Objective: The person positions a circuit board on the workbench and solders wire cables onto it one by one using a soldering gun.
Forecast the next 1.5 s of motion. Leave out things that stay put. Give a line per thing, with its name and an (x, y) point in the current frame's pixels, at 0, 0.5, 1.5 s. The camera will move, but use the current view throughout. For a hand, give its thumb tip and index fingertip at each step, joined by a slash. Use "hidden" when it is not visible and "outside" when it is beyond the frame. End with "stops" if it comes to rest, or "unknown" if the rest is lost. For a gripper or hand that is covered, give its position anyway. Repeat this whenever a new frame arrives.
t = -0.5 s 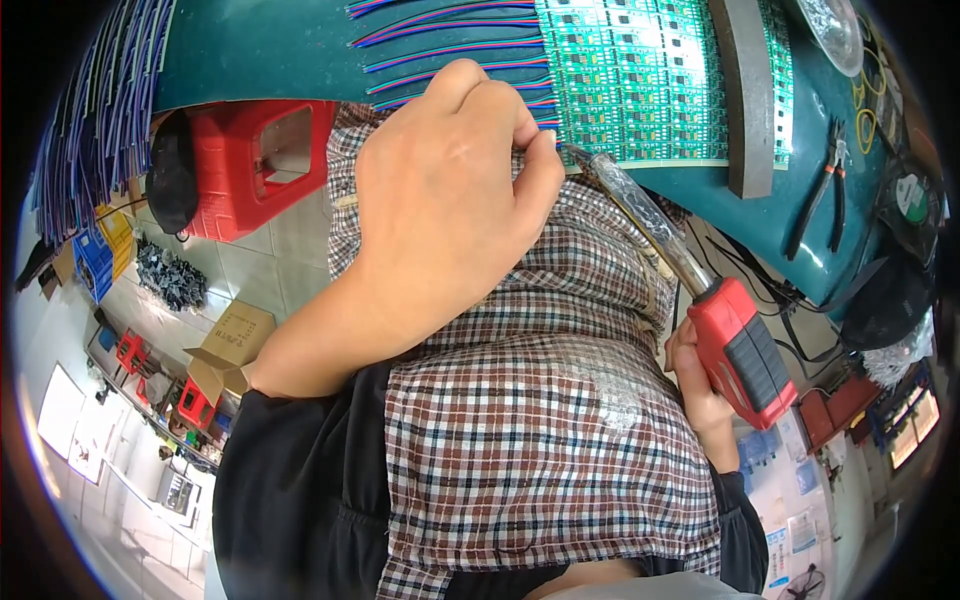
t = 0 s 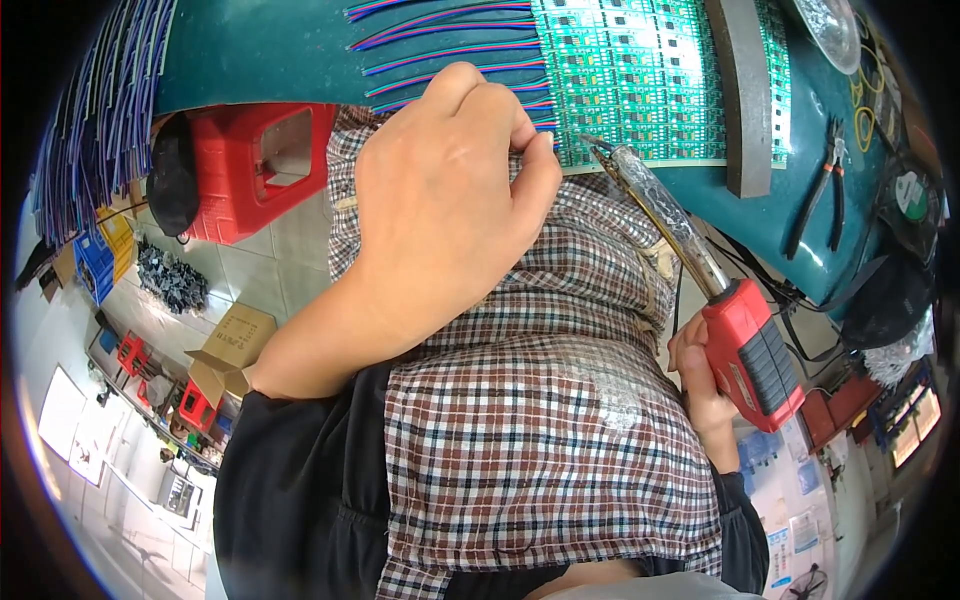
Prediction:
left hand: (535, 137)/(508, 144) (527, 59)/(497, 60) (522, 153)/(499, 153)

